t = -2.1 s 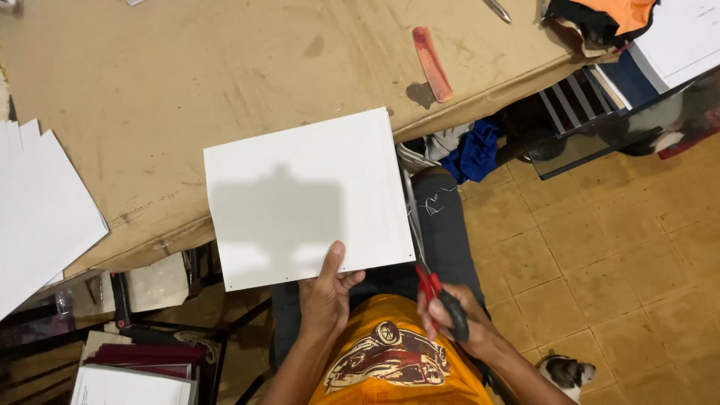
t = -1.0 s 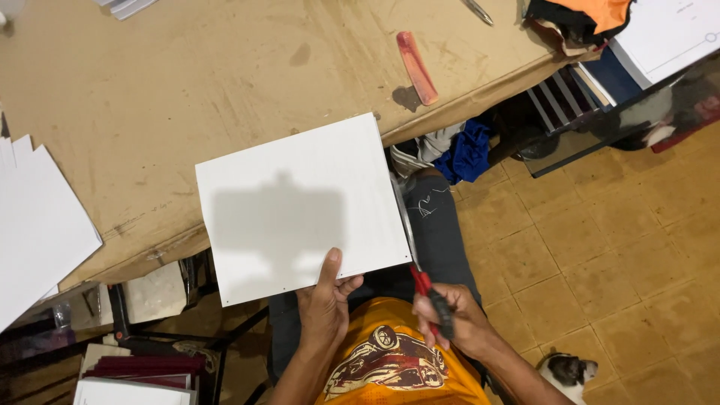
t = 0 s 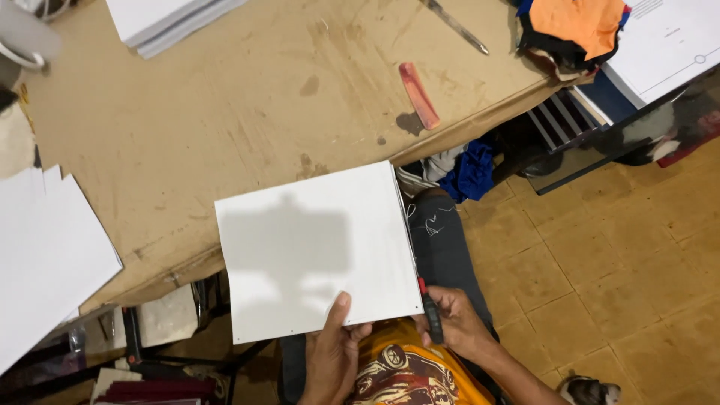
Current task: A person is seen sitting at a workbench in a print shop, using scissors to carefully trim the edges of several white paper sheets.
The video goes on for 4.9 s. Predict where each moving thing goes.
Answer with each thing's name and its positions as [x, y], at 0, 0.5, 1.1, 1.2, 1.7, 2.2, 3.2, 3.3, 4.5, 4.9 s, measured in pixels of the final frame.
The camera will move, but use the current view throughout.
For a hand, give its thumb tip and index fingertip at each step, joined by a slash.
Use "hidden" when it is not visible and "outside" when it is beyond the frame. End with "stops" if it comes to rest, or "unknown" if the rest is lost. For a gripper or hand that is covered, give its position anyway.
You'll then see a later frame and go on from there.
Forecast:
white paper stack with small holes along one edge: [316, 254] [317, 257] [318, 257] [319, 255] [319, 262] [318, 262] [280, 198] [281, 200] [292, 192] [293, 195]
scissors with red and black handles: [421, 281] [420, 274] [419, 277] [423, 284] [417, 266] [418, 275] [437, 264] [437, 266] [410, 291] [412, 293]
left hand: [345, 298]/[350, 292] [347, 300]/[348, 287] [346, 300]/[345, 290] [348, 299]/[351, 291] [345, 307]/[334, 287] [345, 307]/[349, 303] [289, 293]/[282, 290] [290, 292]/[289, 278] [364, 247]/[356, 240] [366, 247]/[359, 245]
right hand: [410, 325]/[421, 321] [409, 310]/[415, 312] [408, 308]/[416, 317] [415, 324]/[417, 322] [408, 291]/[408, 301] [409, 312]/[415, 313] [425, 287]/[430, 298] [425, 288]/[429, 299] [421, 319]/[410, 327] [413, 323]/[419, 334]

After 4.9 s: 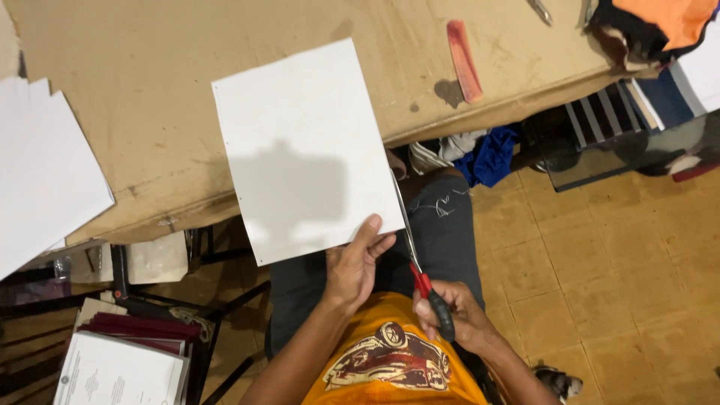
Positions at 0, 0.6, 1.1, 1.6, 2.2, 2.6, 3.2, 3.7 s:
white paper stack with small holes along one edge: [307, 152] [309, 154] [319, 181] [317, 182] [322, 213] [322, 215] [323, 231] [324, 233]
scissors with red and black handles: [419, 273] [418, 270] [415, 269] [421, 272] [418, 270] [416, 270] [408, 262] [410, 263]
left hand: [377, 220]/[370, 216] [341, 225]/[334, 215] [349, 254]/[348, 253] [348, 255]/[347, 252] [351, 285]/[363, 290] [347, 287]/[320, 269] [345, 294]/[341, 288] [348, 308]/[328, 293]
right hand: [416, 304]/[419, 315] [415, 307]/[420, 316] [409, 304]/[416, 312] [422, 308]/[420, 318] [408, 304]/[413, 307] [401, 311]/[412, 311] [396, 301]/[399, 304] [393, 294]/[395, 297]

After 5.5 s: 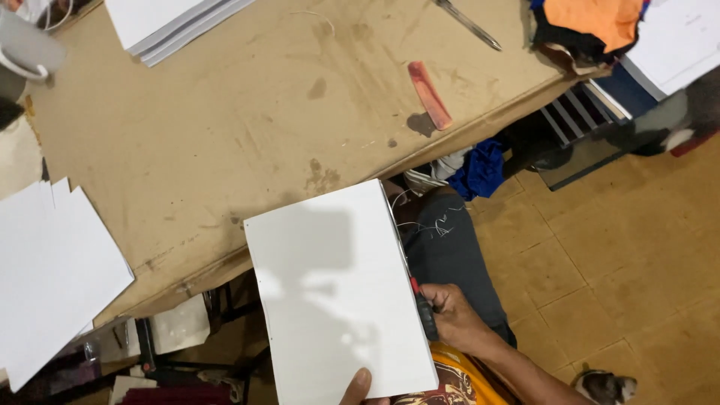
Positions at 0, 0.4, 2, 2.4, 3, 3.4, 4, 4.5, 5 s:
white paper stack with small holes along one edge: hidden hidden hidden hidden hidden [252, 205] [266, 209] [290, 208] [290, 209]
scissors with red and black handles: [414, 283] [418, 294] [407, 279] [417, 275] [442, 258] [455, 258] [419, 286] [418, 293] [419, 295]
right hand: [405, 315]/[405, 319] [412, 328]/[417, 328] [395, 309]/[399, 312] [407, 302]/[417, 314] [425, 282]/[429, 286] [438, 280]/[447, 291] [420, 327]/[418, 325] [428, 324]/[416, 330] [417, 325]/[420, 335]

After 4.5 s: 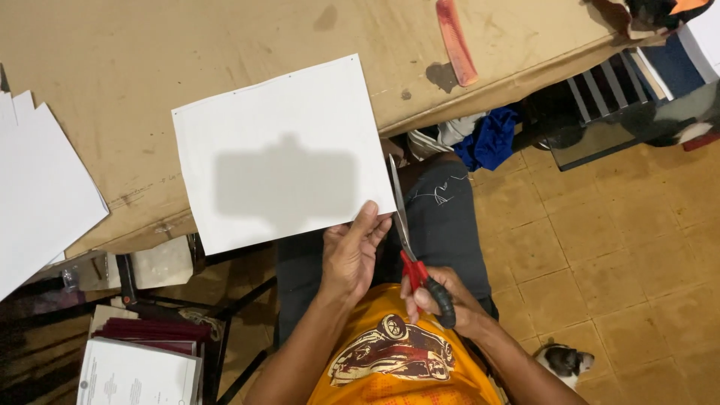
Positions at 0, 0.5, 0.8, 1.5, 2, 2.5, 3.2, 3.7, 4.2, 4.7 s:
white paper stack with small holes along one edge: [282, 155] [283, 156] [285, 161] [298, 183] [302, 193] [299, 196] [305, 221] [307, 236] [303, 234] [196, 171]
scissors with red and black handles: [409, 261] [409, 263] [410, 264] [413, 257] [416, 261] [416, 263] [415, 262] [410, 251] [410, 251] [438, 260]
left hand: [373, 209]/[373, 220] [374, 210]/[379, 212] [375, 210]/[378, 215] [348, 233]/[356, 260] [351, 244]/[362, 258] [351, 247]/[364, 262] [353, 274]/[371, 284] [353, 289]/[358, 283] [346, 292]/[347, 287] [122, 206]/[118, 190]
right hand: [416, 294]/[402, 298] [405, 293]/[406, 303] [402, 295]/[411, 301] [405, 291]/[410, 297] [403, 290]/[414, 301] [406, 295]/[412, 301] [400, 291]/[412, 301] [392, 284]/[392, 276] [395, 280]/[401, 285] [442, 277]/[451, 290]

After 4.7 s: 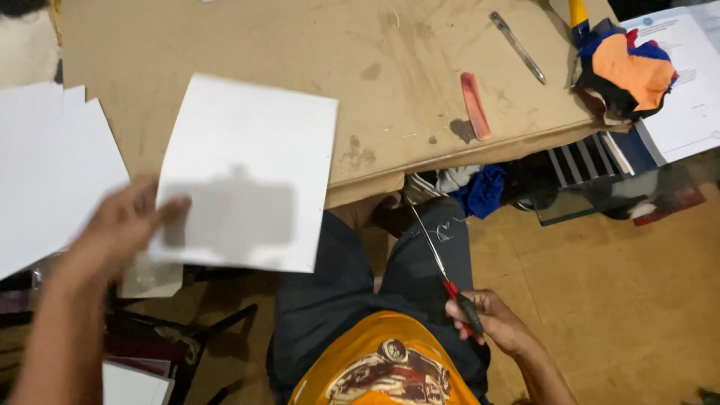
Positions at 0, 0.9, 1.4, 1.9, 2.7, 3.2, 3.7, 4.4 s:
white paper stack with small holes along one edge: [248, 174] [255, 145] stops
scissors with red and black handles: [448, 285] [435, 291] [506, 176] [458, 41] [418, 54] stops
blank white paper sheet: [51, 180] [51, 180] [51, 180] [51, 180] [31, 188] [28, 191] [126, 151] [333, 65]
left hand: [186, 194]/[172, 181] [346, 284]/[348, 267] [417, 277]/[432, 262] [110, 237]/[38, 176] [85, 224]/[75, 170] [86, 209]/[83, 183] unknown
right hand: [447, 304]/[454, 317] [441, 323]/[444, 322] [500, 206]/[517, 200] [464, 68]/[469, 59] [334, 165]/[364, 142] [343, 173]/[369, 145] [215, 226]/[219, 192] [416, 108]/[433, 58]

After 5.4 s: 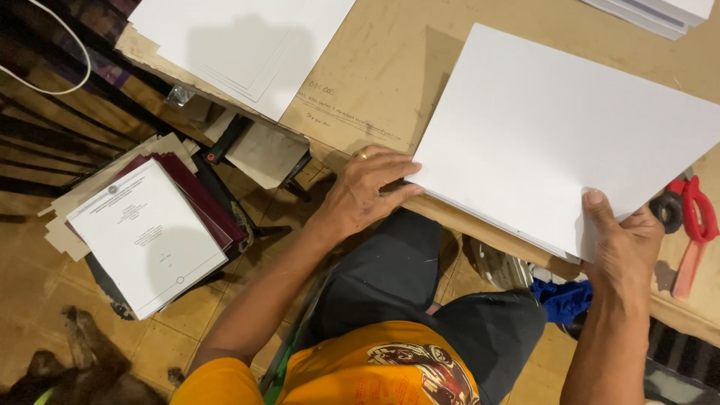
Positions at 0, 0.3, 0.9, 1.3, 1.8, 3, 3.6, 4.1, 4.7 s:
blank white paper sheet: [557, 141] [560, 142] [536, 155] [538, 157] [542, 142] stops
red plastic comb: [690, 264] [690, 264] [690, 264] [690, 264] [690, 264] [690, 264] [690, 264] [690, 264] [705, 269]
left hand: [420, 194]/[419, 167] [422, 193]/[420, 168] [422, 189]/[420, 170] [423, 188]/[422, 169] [424, 187]/[422, 169] [522, 211]/[527, 216] [427, 180]/[437, 174] [438, 181]/[441, 173] [446, 168]/[463, 117]
right hand: [593, 191]/[634, 234] [590, 192]/[606, 203] [587, 221]/[613, 204] [571, 242]/[588, 233] [575, 266]/[576, 261] [593, 243]/[589, 241] [534, 247]/[542, 221] [552, 258]/[558, 232] [692, 271]/outside

